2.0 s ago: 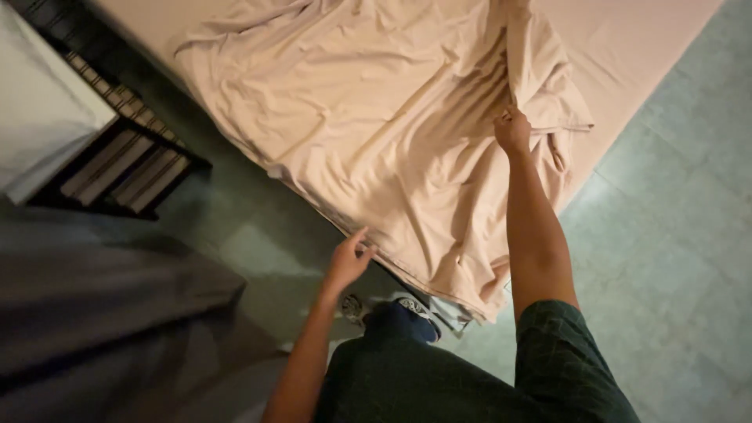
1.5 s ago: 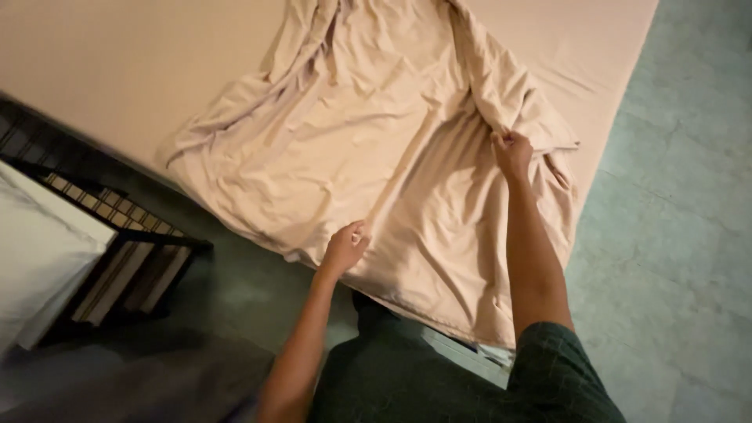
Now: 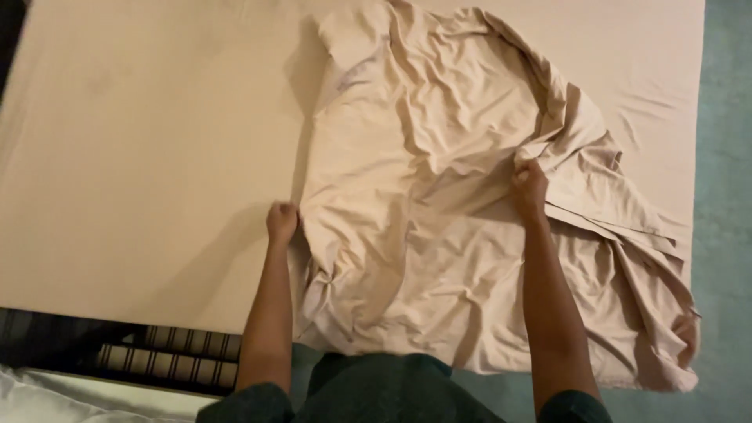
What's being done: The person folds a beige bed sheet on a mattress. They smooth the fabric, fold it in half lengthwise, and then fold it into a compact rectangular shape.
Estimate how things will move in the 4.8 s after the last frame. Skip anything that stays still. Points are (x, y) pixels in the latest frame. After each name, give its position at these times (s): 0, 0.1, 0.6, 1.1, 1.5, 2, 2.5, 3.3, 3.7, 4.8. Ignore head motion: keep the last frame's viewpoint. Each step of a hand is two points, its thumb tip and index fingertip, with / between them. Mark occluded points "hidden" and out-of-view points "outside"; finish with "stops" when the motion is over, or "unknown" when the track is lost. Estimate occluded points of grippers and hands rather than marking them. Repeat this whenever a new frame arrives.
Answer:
beige bed sheet: (458, 206) (457, 204) (442, 180) (437, 153) (438, 153) (453, 197) (442, 182) (418, 124) (417, 148) (442, 218)
left hand: (293, 205)/(288, 208) (297, 184)/(294, 188) (320, 53)/(315, 63) outside/(305, 2) (301, 18)/(283, 11) (392, 193)/(387, 183) (351, 186)/(338, 164) (349, 169)/(333, 145) (346, 181)/(333, 157) (386, 317)/(385, 306)
right hand: (517, 173)/(517, 170) (499, 176)/(497, 175) (409, 159)/(410, 158) (406, 156)/(408, 156) (405, 151)/(414, 139) (408, 161)/(411, 161) (429, 27)/(430, 29) (314, 24)/outside (361, 138)/(358, 121) (553, 301)/(559, 300)

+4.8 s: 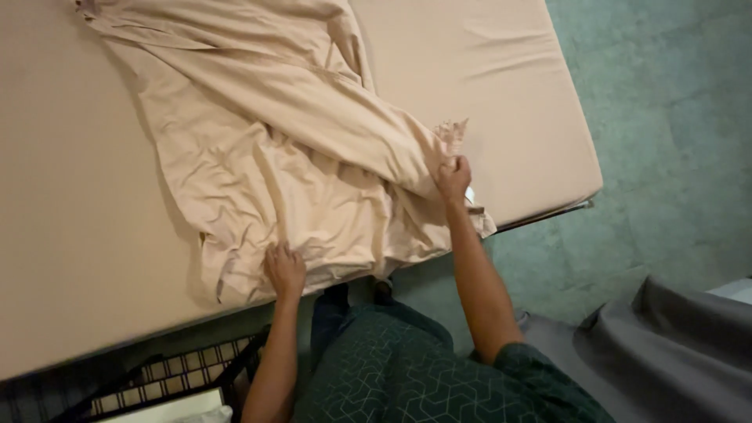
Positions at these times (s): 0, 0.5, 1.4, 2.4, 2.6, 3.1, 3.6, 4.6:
beige bed sheet: (294, 135) (299, 158) (302, 185) (294, 182) (289, 189) (285, 194) (283, 207) (292, 204)
left hand: (295, 252)/(288, 242) (323, 257)/(311, 254) (337, 241)/(337, 238) (329, 258)/(332, 259) (332, 267)/(334, 271) (327, 276)/(332, 276) (319, 284)/(323, 291) (326, 281)/(331, 279)
right hand: (444, 165)/(450, 160) (367, 298)/(359, 290) (355, 258)/(355, 236) (354, 275)/(349, 267) (356, 260)/(360, 262) (327, 283)/(326, 284) (330, 300)/(318, 287) (327, 304)/(323, 299)

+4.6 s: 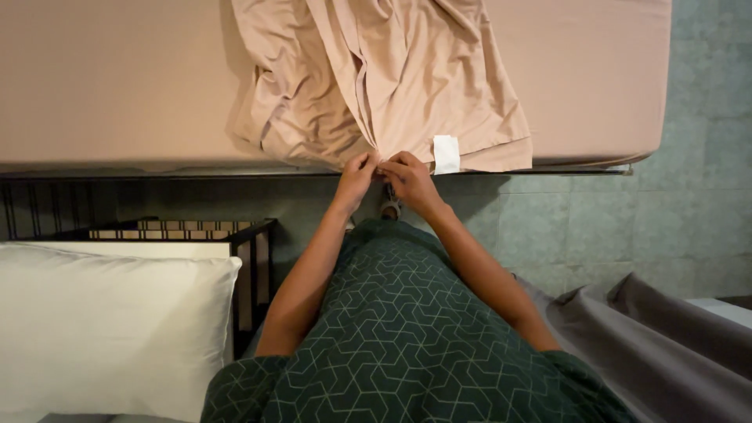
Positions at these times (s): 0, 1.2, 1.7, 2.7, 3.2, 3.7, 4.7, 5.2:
beige bed sheet: (376, 59) (383, 58) (381, 56) (384, 54) (384, 55) (379, 63) (380, 42) (373, 45)
left hand: (380, 157)/(382, 160) (389, 150)/(382, 165) (391, 155)/(388, 162) (377, 152)/(380, 156) (386, 149)/(388, 159) (366, 148)/(371, 153) (354, 162)/(346, 159) (301, 146)/(294, 145)
right hand: (383, 173)/(380, 167) (390, 166)/(391, 164) (408, 150)/(406, 149) (446, 119)/(457, 105) (393, 159)/(395, 150) (404, 166)/(399, 159) (420, 136)/(422, 142) (430, 141)/(429, 120)

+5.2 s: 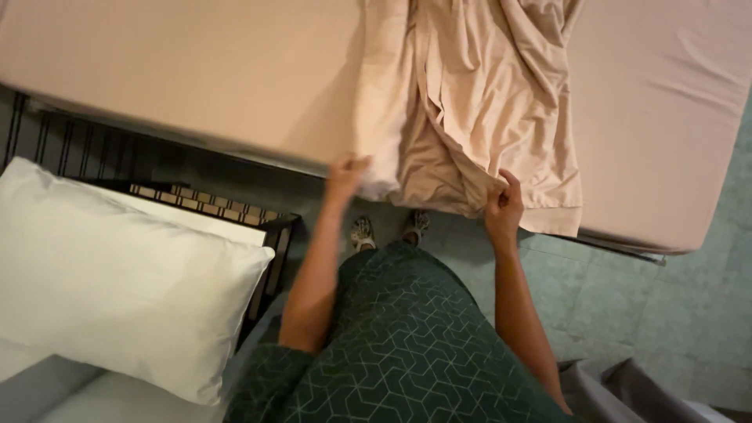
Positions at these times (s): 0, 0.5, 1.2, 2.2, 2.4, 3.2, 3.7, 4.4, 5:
beige bed sheet: (468, 88) (471, 95) (453, 100) (465, 104) (456, 106) (466, 105) (463, 107) (473, 99) (477, 94)
left hand: (370, 161)/(361, 157) (401, 215)/(397, 204) (337, 185)/(338, 182) (381, 201)/(388, 181) (315, 200)/(294, 179) (380, 197)/(388, 200) (378, 190)/(382, 206) (404, 148)/(399, 155) (389, 129)/(388, 133)
right hand: (496, 189)/(501, 170) (484, 186)/(491, 169) (441, 203)/(437, 203) (413, 196)/(413, 196) (501, 165)/(495, 171) (387, 205)/(394, 201) (395, 197)/(399, 175) (460, 207)/(462, 209) (509, 191)/(518, 195)

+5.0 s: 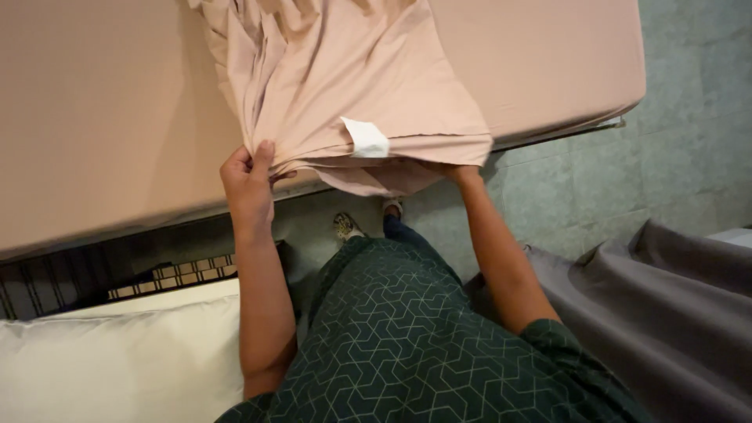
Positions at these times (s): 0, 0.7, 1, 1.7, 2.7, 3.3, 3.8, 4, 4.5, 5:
beige bed sheet: (341, 65) (340, 49) (337, 54) (339, 52) (324, 71) outside (342, 128) (342, 120) outside outside
left hand: (264, 145)/(268, 148) (261, 114)/(264, 117) (273, 117)/(276, 120) (280, 141)/(282, 143) (302, 260)/(302, 261) (115, 137)/(65, 156) (322, 244)/(311, 247) (323, 250)/(300, 254) outside (158, 82)/(144, 72)
right hand: (431, 137)/(444, 135) (450, 148)/(472, 141) (492, 126)/(480, 118) (447, 178)/(472, 170) (468, 160)/(466, 145) outside (452, 166)/(450, 160) (455, 166)/(448, 160) outside outside

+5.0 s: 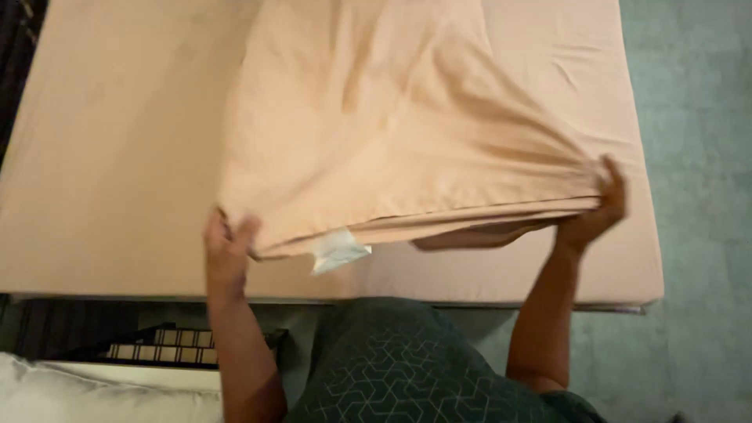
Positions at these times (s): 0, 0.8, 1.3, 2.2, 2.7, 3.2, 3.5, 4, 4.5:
beige bed sheet: (382, 112) (381, 151) (380, 180) (380, 242) (368, 284) (381, 347) (378, 330) (366, 242) (366, 193)
left hand: (251, 219)/(243, 208) (291, 272)/(290, 266) (324, 293)/(310, 289) (300, 356)/(286, 346) (274, 413)/(265, 401) outside outside/(253, 409) (224, 304)/(205, 299) (279, 230)/(271, 221)
right hand: (602, 181)/(608, 159) (508, 248)/(506, 242) (497, 291)/(497, 285) (537, 339)/(538, 327) (554, 372)/(541, 344) outside (624, 417)/(628, 405) (582, 272)/(571, 253) (473, 178)/(480, 172)

